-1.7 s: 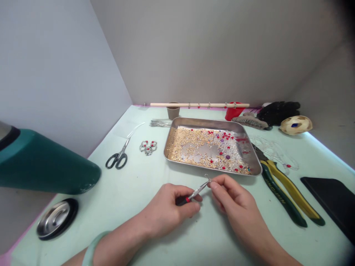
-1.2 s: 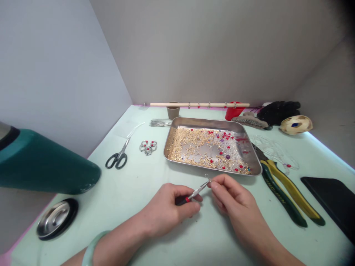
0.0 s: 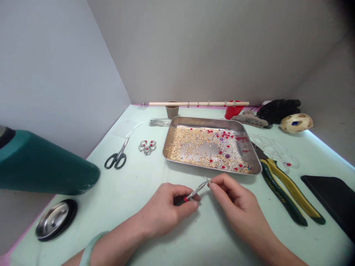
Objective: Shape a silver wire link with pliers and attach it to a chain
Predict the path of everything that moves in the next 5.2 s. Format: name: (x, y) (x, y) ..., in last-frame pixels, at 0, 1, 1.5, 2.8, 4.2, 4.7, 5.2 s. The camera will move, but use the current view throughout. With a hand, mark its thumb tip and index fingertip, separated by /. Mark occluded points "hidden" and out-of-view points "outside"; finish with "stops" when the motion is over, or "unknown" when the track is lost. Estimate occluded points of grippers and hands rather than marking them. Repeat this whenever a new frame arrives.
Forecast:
left hand: (201, 206)/(202, 206) (201, 205)/(202, 205) (200, 206)/(201, 205) (199, 206)/(201, 205) (193, 204)/(187, 218) (194, 204)/(188, 218) (193, 203)/(184, 214)
right hand: (211, 184)/(210, 192) (210, 182)/(213, 193) (209, 182)/(213, 193) (209, 182)/(206, 191) (208, 190)/(203, 190) (208, 190)/(205, 195) (205, 185)/(205, 194)

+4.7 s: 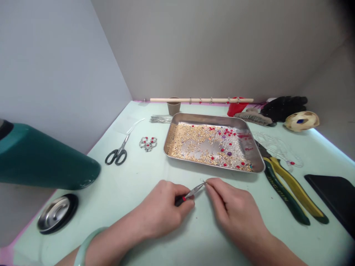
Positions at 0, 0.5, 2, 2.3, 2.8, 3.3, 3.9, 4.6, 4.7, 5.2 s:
left hand: (195, 201)/(188, 214) (194, 200)/(185, 211) (196, 201)/(199, 200) (197, 202)/(200, 201) (195, 203)/(199, 202) (193, 201)/(196, 208) (190, 200)/(181, 213) (191, 200)/(183, 214) (188, 200)/(181, 213) (188, 197)/(183, 207)
right hand: (209, 188)/(206, 192) (207, 182)/(206, 192) (209, 179)/(205, 186) (209, 180)/(204, 187) (209, 182)/(204, 188) (209, 182)/(204, 187) (208, 189)/(204, 194) (206, 187)/(203, 191) (206, 187)/(204, 193) (204, 181)/(202, 189)

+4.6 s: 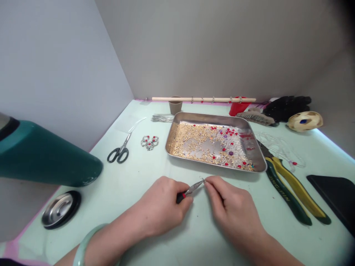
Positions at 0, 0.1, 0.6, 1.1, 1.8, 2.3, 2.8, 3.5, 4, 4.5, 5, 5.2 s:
beaded silver wire link chain: (204, 180) (202, 181) (203, 178) (204, 178) (197, 182) (205, 173) (206, 175) (205, 175) (203, 176) (206, 176) (207, 178) (209, 174)
left hand: (192, 198)/(183, 212) (189, 199)/(182, 211) (189, 196)/(184, 205) (192, 197)/(183, 207) (184, 202)/(184, 200) (189, 190)/(186, 195) (193, 194)/(187, 203) (192, 195)/(184, 205) (190, 194)/(184, 204) (192, 195)/(185, 205) (191, 195)/(194, 201) (191, 194)/(191, 201)
right hand: (207, 185)/(204, 190) (207, 186)/(205, 192) (205, 180)/(203, 187) (206, 180)/(204, 187) (204, 186)/(204, 195) (207, 175)/(204, 183) (208, 177)/(204, 183) (207, 177)/(204, 184) (208, 182)/(201, 181) (208, 177)/(204, 185) (206, 182)/(202, 191) (210, 176)/(206, 182)

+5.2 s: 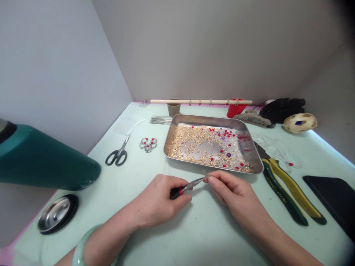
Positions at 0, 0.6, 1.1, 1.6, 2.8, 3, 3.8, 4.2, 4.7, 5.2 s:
small pliers with black and red handles: (185, 188) (186, 188) (185, 189) (185, 192) (184, 176) (183, 176) (187, 178) (187, 178) (183, 174) (176, 170)
beaded silver wire link chain: (207, 176) (205, 178) (204, 178) (201, 180) (194, 193) (193, 193) (204, 186) (202, 186) (196, 184) (193, 188)
left hand: (189, 196)/(190, 203) (190, 196)/(193, 200) (188, 196)/(192, 200) (187, 197)/(182, 208) (191, 185)/(191, 181) (190, 185)/(192, 181) (197, 191)/(197, 184) (199, 190)/(198, 183) (196, 182)/(194, 178) (187, 174)/(186, 174)
right hand: (208, 178)/(204, 185) (206, 180)/(201, 186) (207, 180)/(202, 185) (205, 184)/(200, 187) (197, 192)/(194, 204) (198, 191)/(195, 193) (207, 176)/(203, 182) (201, 182)/(200, 188) (197, 191)/(200, 204) (199, 188)/(194, 197)

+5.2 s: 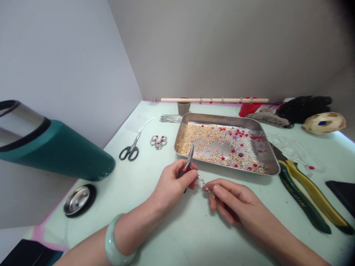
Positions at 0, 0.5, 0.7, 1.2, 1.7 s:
beaded silver wire link chain: (205, 185) (205, 180) (205, 180) (207, 178) (209, 176)
right hand: (211, 185)/(205, 194) (212, 184)/(216, 203) (213, 184)/(217, 202) (221, 176)/(217, 192) (223, 175)/(218, 185)

